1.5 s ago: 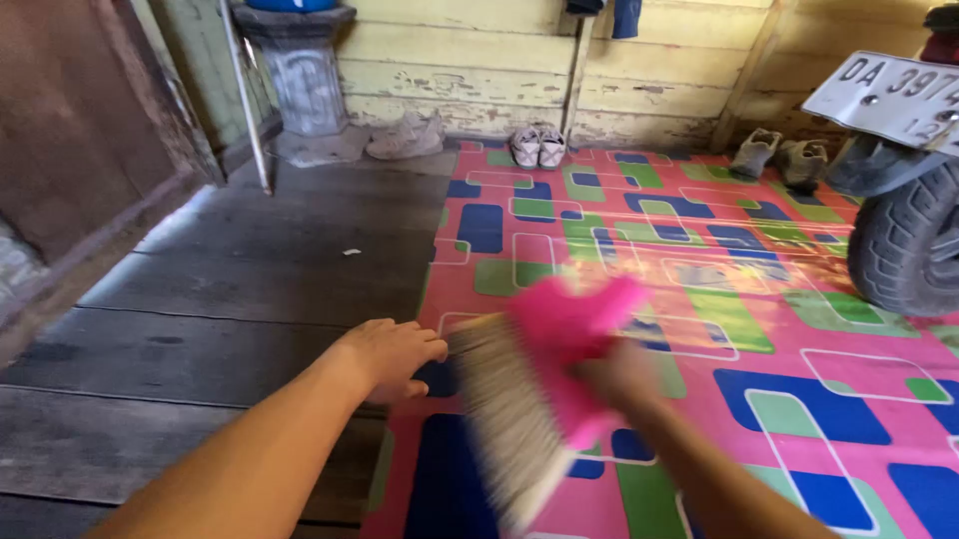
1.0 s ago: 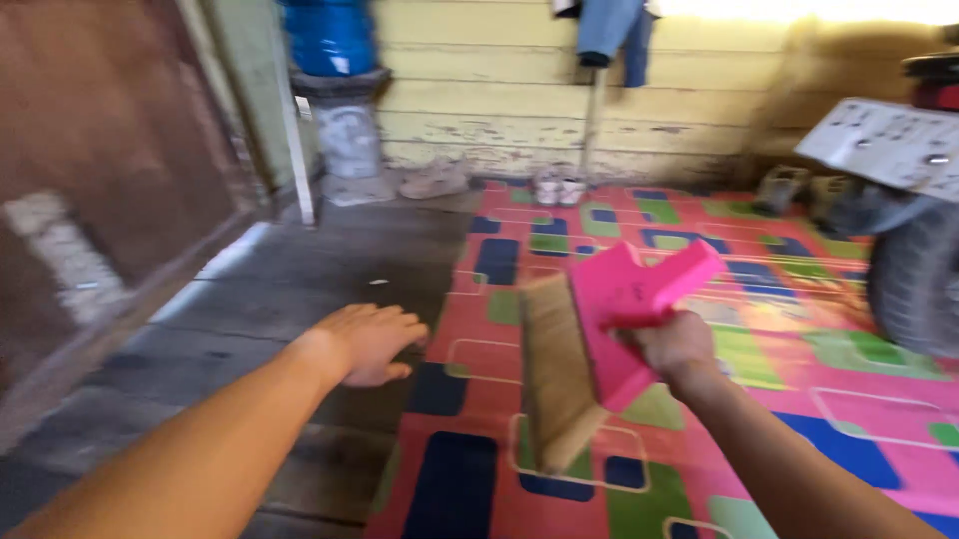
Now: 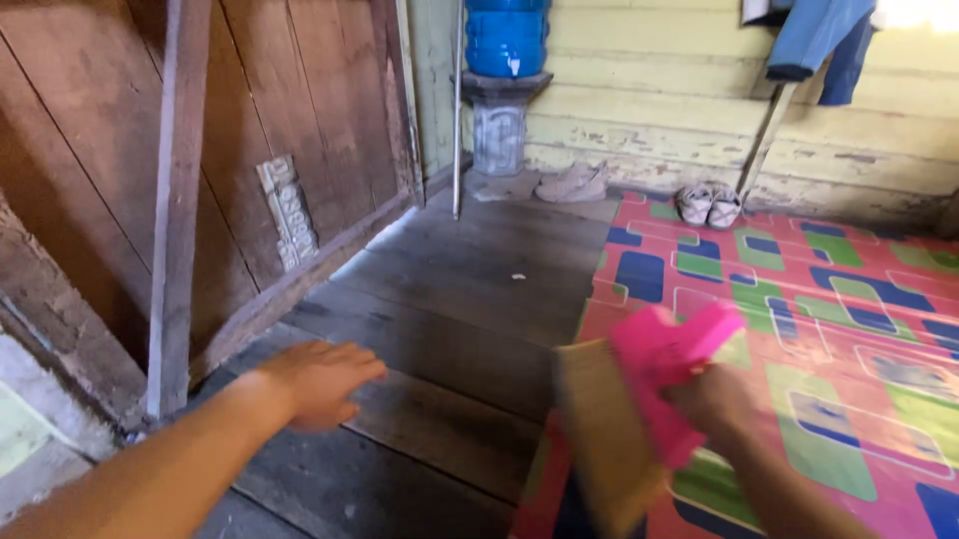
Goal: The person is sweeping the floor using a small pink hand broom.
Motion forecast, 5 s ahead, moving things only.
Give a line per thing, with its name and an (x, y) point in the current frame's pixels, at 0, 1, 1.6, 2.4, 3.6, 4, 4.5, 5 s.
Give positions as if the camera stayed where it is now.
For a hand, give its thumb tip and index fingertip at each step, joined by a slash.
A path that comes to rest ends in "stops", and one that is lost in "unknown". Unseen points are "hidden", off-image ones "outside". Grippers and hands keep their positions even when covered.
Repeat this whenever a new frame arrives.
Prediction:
pink hand broom with tan bristles: (641, 397) (502, 403) (455, 384) (626, 369) (615, 460) (607, 474) (598, 477) (602, 469)
left hand: (351, 411)/(378, 378) (256, 419)/(287, 414) (362, 415)/(402, 390) (412, 399)/(464, 348) (551, 429)/(619, 393) (573, 446)/(607, 385) (564, 461)/(595, 391) (561, 450)/(597, 386)
right hand: (661, 388)/(688, 393) (528, 396)/(556, 387) (484, 386)/(494, 361) (648, 367)/(664, 352) (640, 487)/(628, 438) (658, 505)/(668, 453) (628, 506)/(633, 445) (626, 493)/(632, 429)

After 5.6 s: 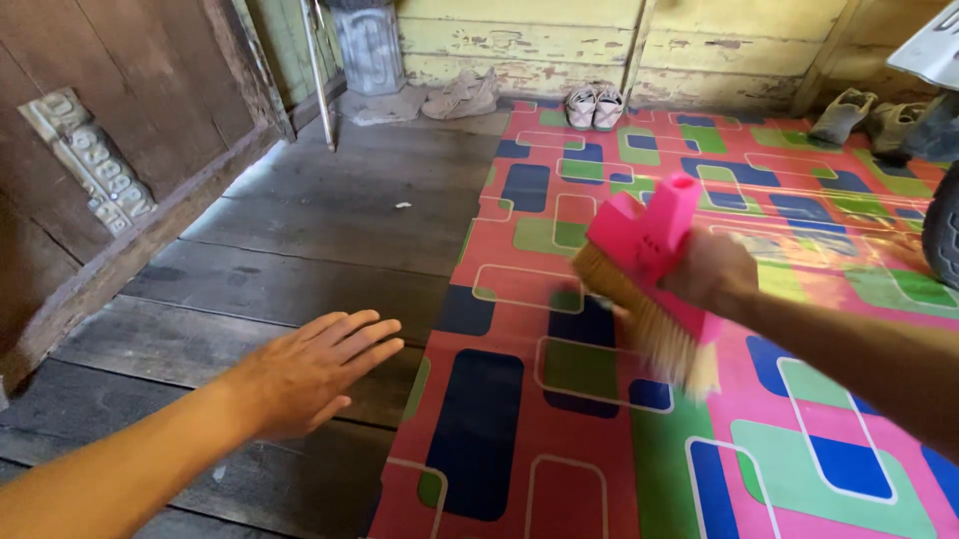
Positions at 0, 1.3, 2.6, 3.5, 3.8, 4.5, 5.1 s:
pink hand broom with tan bristles: (647, 277) (557, 324) (625, 347) (463, 323) (649, 309) (290, 314) (358, 259)
left hand: (347, 407)/(402, 340) (437, 359)/(466, 333) (439, 277)/(485, 247) (395, 270)/(390, 255) (356, 293)/(367, 279) (260, 279)/(255, 261) (126, 282)/(125, 273)
right hand: (646, 290)/(673, 264) (583, 329)/(573, 288) (648, 347)/(666, 320) (486, 330)/(513, 317) (663, 303)/(709, 302) (303, 312)/(333, 295) (366, 250)/(388, 227)

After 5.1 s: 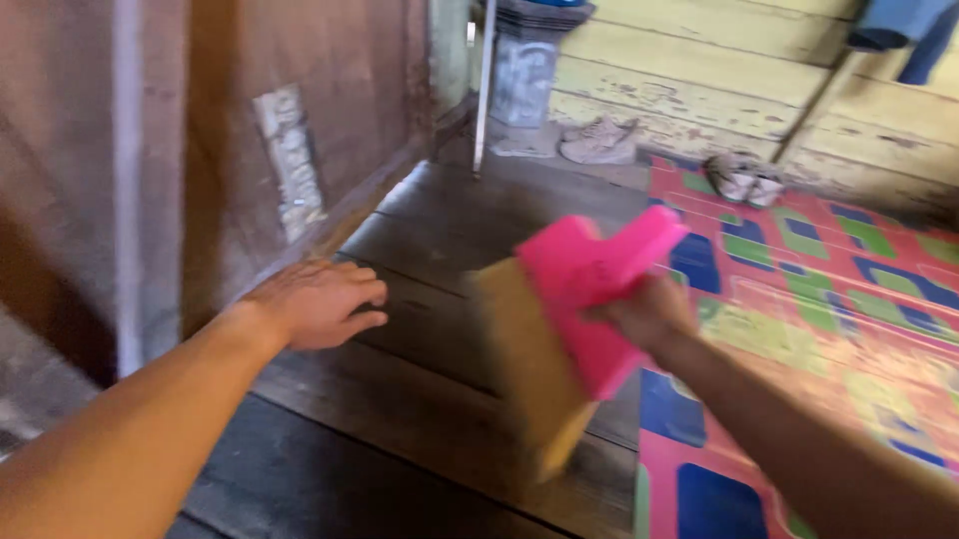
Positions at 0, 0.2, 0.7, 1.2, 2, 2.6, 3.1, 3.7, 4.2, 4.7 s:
pink hand broom with tan bristles: (566, 322) (400, 355) (545, 345) (551, 313) (754, 359) (582, 375) (758, 357) (664, 406) (796, 330) (812, 330)
left hand: (382, 322)/(371, 309) (377, 341)/(357, 333) (342, 372)/(321, 361) (423, 364)/(414, 346) (487, 362)/(479, 348) (515, 372)/(503, 359) (550, 385)/(537, 370) (547, 391)/(539, 376) (582, 359)/(583, 337) (700, 331)/(701, 309)
right hand: (583, 316)/(600, 293) (422, 342)/(438, 323) (562, 337)/(588, 326) (575, 306)/(585, 292) (778, 349)/(808, 346) (606, 367)/(621, 356) (783, 346)/(799, 340) (696, 409)/(696, 397) (829, 326)/(814, 305) (841, 328)/(832, 302)

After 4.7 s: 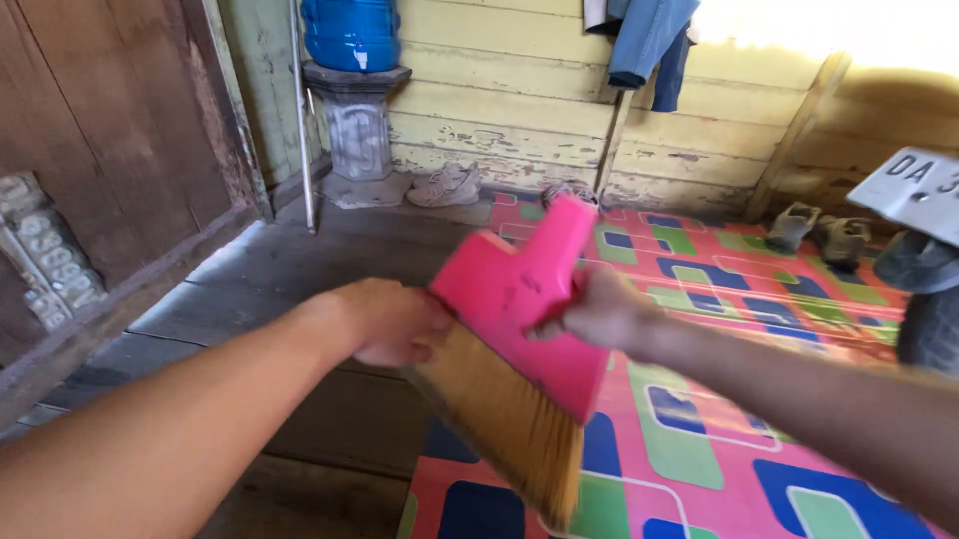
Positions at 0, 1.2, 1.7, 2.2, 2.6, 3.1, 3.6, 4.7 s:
pink hand broom with tan bristles: (517, 344) (387, 380) (596, 369) (152, 357) (337, 346) (538, 308) (393, 368) (432, 242)
left hand: (429, 362)/(440, 340) (311, 338)/(324, 318) (247, 326)/(265, 306) (182, 311)/(154, 324) (163, 344)/(159, 342) (261, 336)/(267, 322) (306, 354)/(319, 335) (379, 263)/(401, 243)
right hand: (530, 339)/(536, 315) (409, 387)/(423, 363) (602, 356)/(631, 354) (170, 337)/(191, 328) (349, 333)/(376, 334) (550, 302)/(576, 303) (407, 351)/(423, 347) (436, 237)/(446, 216)

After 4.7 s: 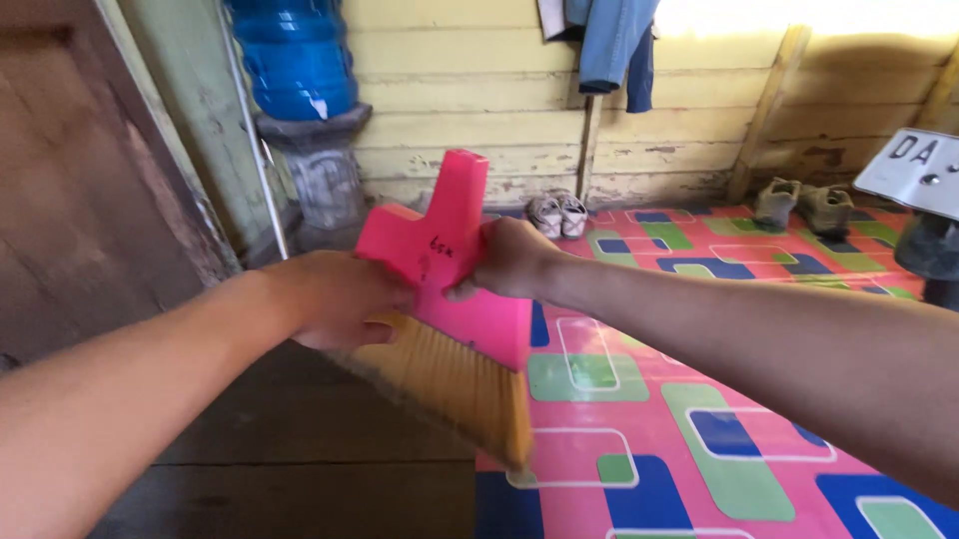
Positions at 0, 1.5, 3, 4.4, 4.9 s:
pink hand broom with tan bristles: (447, 307) (411, 299) (497, 351) (501, 406) (580, 360)
left hand: (393, 342)/(411, 311) (285, 334)/(296, 317) (226, 386)/(264, 353) (377, 384)/(407, 366) (400, 390)/(428, 371)
right hand: (452, 302)/(457, 274) (421, 288)/(423, 279) (497, 359)/(519, 338) (527, 409)/(542, 372) (603, 366)/(600, 335)

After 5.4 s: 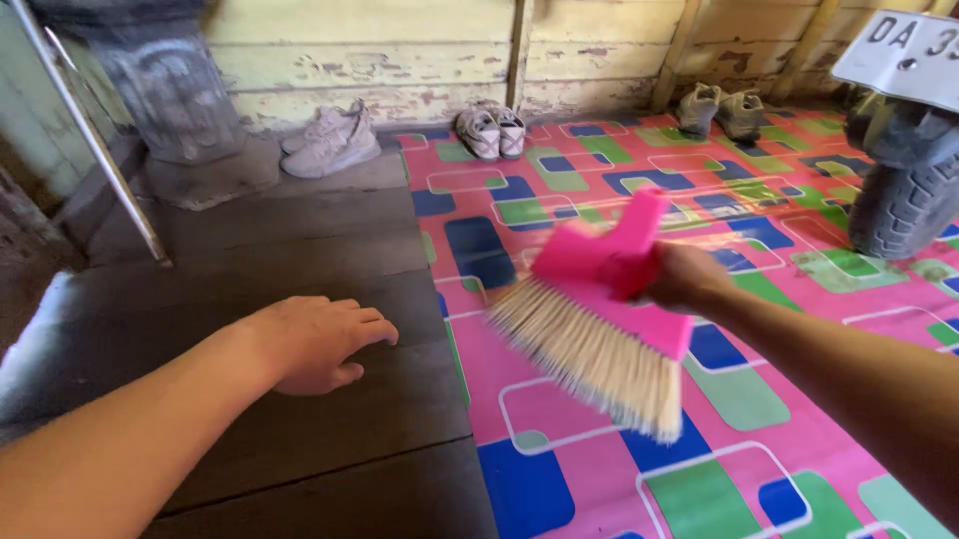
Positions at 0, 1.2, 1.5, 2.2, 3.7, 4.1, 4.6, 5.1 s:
pink hand broom with tan bristles: (602, 307) (466, 253) (502, 234) (345, 215) (443, 273) (168, 346) (267, 336) (503, 282)
left hand: (355, 376)/(390, 342) (209, 313)/(201, 311) (219, 264)/(187, 260) (168, 285)/(194, 272) (105, 306)/(123, 295) (53, 334)/(70, 332) (49, 383)/(82, 363) (123, 349)/(153, 331)
right hand: (622, 307)/(642, 276) (456, 239)/(481, 205) (505, 227)/(540, 195) (359, 217)/(391, 175) (444, 258)/(481, 243) (184, 311)/(218, 298) (273, 314)/(315, 310) (499, 269)/(543, 270)

